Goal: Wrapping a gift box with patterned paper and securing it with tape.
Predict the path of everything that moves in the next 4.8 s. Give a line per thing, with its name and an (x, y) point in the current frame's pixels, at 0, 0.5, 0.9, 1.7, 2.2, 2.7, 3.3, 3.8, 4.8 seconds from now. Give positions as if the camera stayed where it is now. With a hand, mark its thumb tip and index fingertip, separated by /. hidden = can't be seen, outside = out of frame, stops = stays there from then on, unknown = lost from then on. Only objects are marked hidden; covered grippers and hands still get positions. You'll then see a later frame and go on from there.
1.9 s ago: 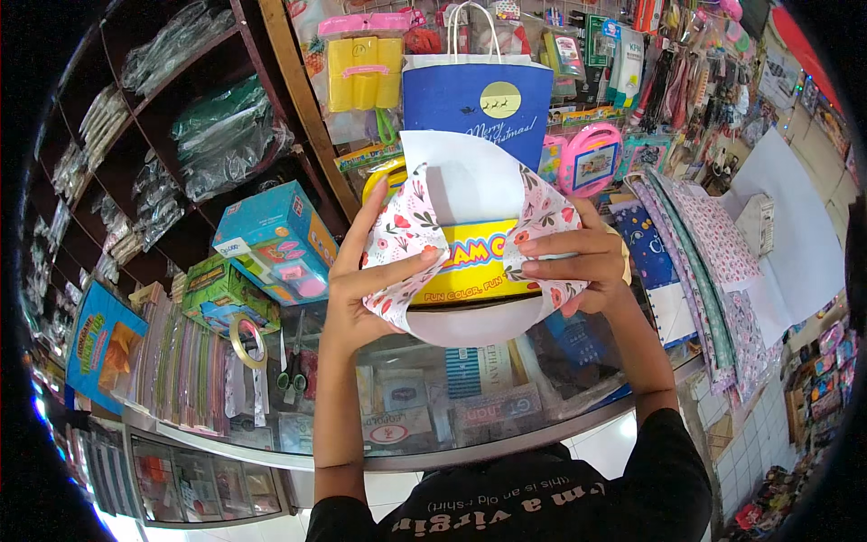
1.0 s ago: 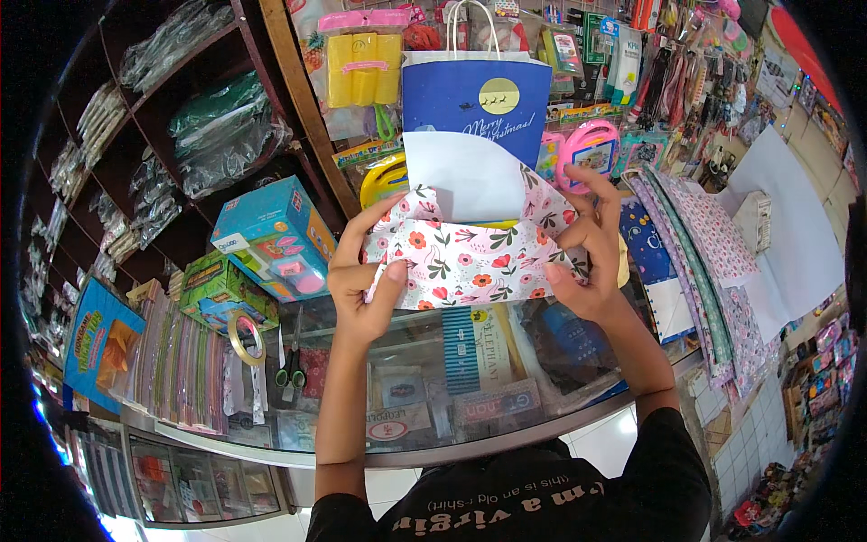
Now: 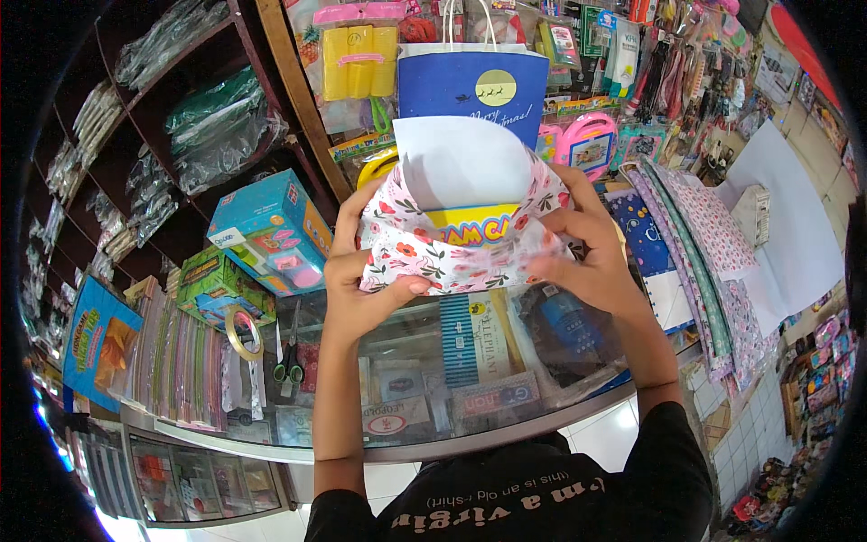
gift box in floral wrapping paper: (463, 240) (468, 245) (467, 246) (468, 252) (467, 257) (471, 267) (471, 265) (471, 274) (457, 241)
left hand: (438, 294)/(417, 237) (445, 321)/(430, 250) (423, 267)/(418, 249) (420, 263)/(414, 245) (417, 270)/(410, 221) (438, 285)/(428, 260) (422, 274)/(425, 280) (408, 287)/(421, 268) (414, 237)/(402, 220)
right hand: (526, 270)/(524, 229) (530, 297)/(509, 250) (534, 279)/(530, 238) (523, 261)/(516, 210) (527, 256)/(517, 226) (530, 272)/(519, 253) (535, 265)/(521, 254) (534, 277)/(519, 273) (511, 212)/(510, 194)

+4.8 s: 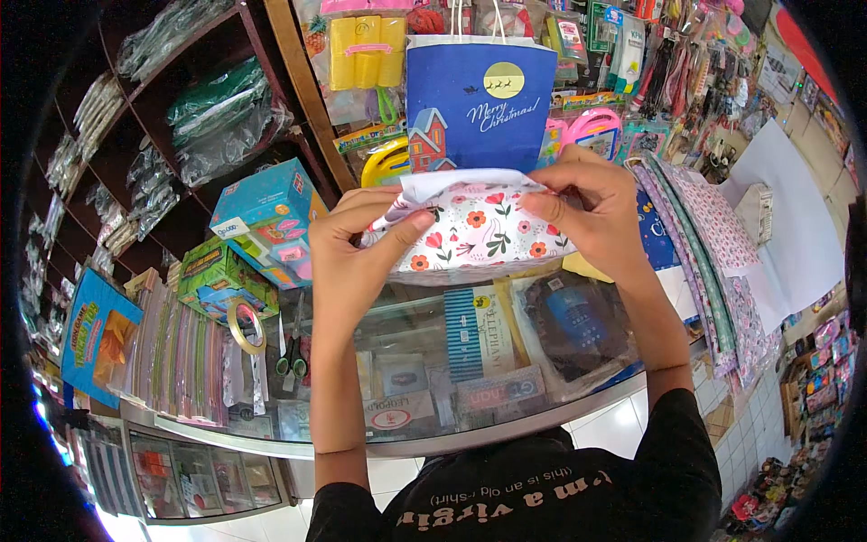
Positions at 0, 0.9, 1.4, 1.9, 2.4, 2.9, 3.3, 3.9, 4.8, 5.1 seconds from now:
gift box in floral wrapping paper: (470, 230) (363, 285) (351, 276) (363, 282) (368, 284) (369, 282) (366, 277) (357, 268) (356, 264) (361, 260)
black-handled scissors: (290, 352) hidden hidden (305, 373) (326, 367) (370, 384) (518, 354) (408, 100) (500, 149) (522, 193)
left hand: (426, 225)/(414, 208) (312, 262)/(305, 245) (319, 228)/(317, 227) (332, 212)/(331, 207) (334, 224)/(331, 214) (327, 218)/(325, 223) (320, 228)/(319, 224) (315, 224)/(314, 223) (326, 226)/(318, 222) (325, 229)/(317, 215)
right hand: (525, 202)/(525, 183) (407, 231)/(405, 207) (392, 286)/(343, 238) (316, 390)/(307, 376) (341, 390)/(340, 379) (388, 398)/(388, 387) (517, 389)/(508, 347) (383, 204)/(391, 145) (511, 236)/(502, 152) (570, 296)/(549, 190)

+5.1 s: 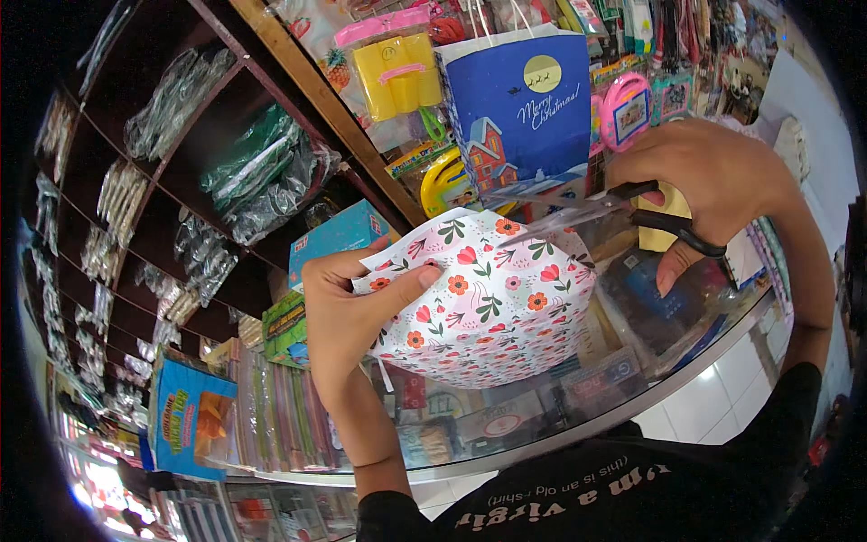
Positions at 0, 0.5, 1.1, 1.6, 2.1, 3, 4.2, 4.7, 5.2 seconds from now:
gift box in floral wrapping paper: (477, 298) (483, 308) (486, 312) (485, 312) (479, 311) (476, 313) (475, 326) (494, 384) (488, 396)
black-handled scissors: (616, 205) (587, 229) (579, 229) (564, 233) (540, 236) (515, 254) (523, 255) (616, 232) (591, 257)
left hand: (434, 277)/(419, 263) (429, 297)/(413, 271) (446, 293)/(404, 217) (455, 296)/(386, 188) (452, 290)/(367, 183) (458, 287)/(363, 191) (431, 314)/(354, 202) (448, 401)/(446, 384) (444, 438)/(444, 422)
right hand: (671, 293)/(635, 194) (645, 295)/(646, 214) (639, 284)/(648, 208) (626, 277)/(622, 204) (604, 284)/(602, 206) (578, 299)/(588, 228) (594, 304)/(586, 230) (624, 268)/(614, 222) (607, 290)/(605, 244)

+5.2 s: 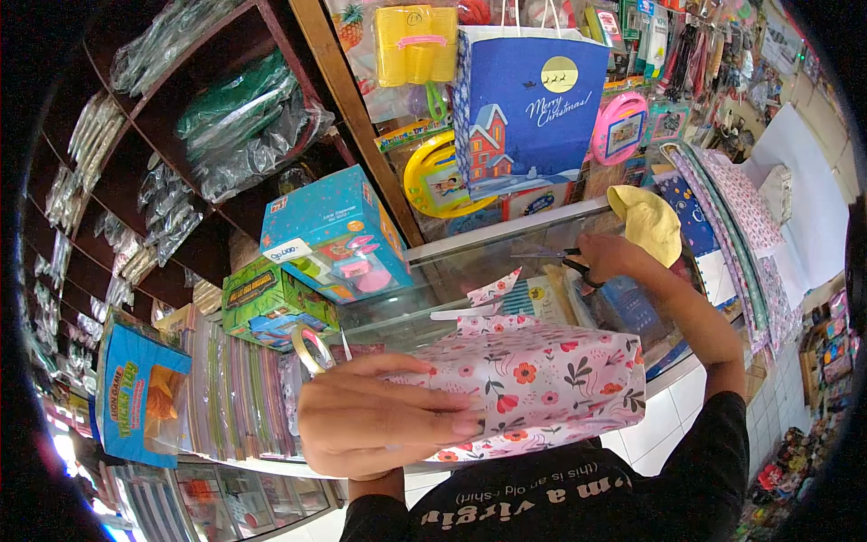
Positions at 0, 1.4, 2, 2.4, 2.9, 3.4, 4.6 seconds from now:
gift box in floral wrapping paper: (501, 390) (489, 321) (491, 316) (487, 278) (606, 236) (592, 274) (558, 289)
floral wrapping paper offcuts: (488, 298) (488, 298) (488, 298) (488, 298) (488, 298) (493, 289) (367, 343)
left hand: (449, 437)/(453, 419) (409, 260)/(395, 254) (389, 257)/(376, 214) (450, 305)/(362, 213) (517, 233)/(470, 164) (495, 319)/(496, 292) (453, 331)/(421, 296)
right hand: (585, 295)/(586, 250) (555, 248)/(536, 221) (554, 243)/(534, 227) (569, 232)/(546, 139) (665, 176)/(649, 111) (595, 206)/(579, 166) (555, 212)/(544, 178)

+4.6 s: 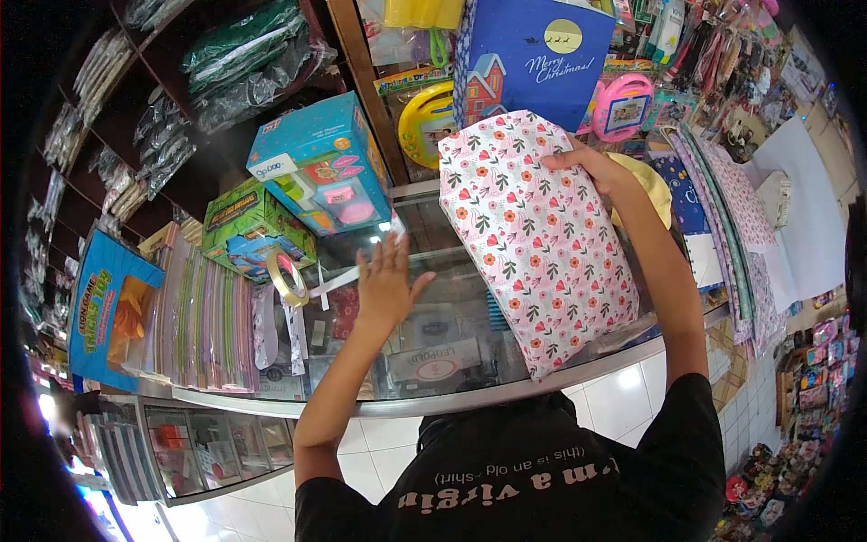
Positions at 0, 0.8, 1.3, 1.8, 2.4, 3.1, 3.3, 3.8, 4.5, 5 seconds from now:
gift box in floral wrapping paper: (539, 241) (509, 184) (520, 226) (539, 221) (540, 221) (544, 238) (539, 232) (533, 250) stops
left hand: (429, 274)/(400, 237) (433, 213)/(378, 143) (422, 220)/(417, 230) (449, 206)/(435, 170) (436, 189)/(401, 160) (459, 212)/(383, 125) (460, 222)/(409, 130) (430, 234)/(466, 185) (418, 247)/(476, 234) (451, 310)/(478, 245)
right hand: (543, 161)/(536, 132) (564, 211)/(611, 91) (614, 246)/(618, 220) (627, 209)/(618, 222) (631, 217)/(606, 203) (618, 244)/(619, 230) (612, 240)/(628, 227) (627, 214)/(598, 184) (619, 247)/(598, 237) (606, 310)/(586, 244)

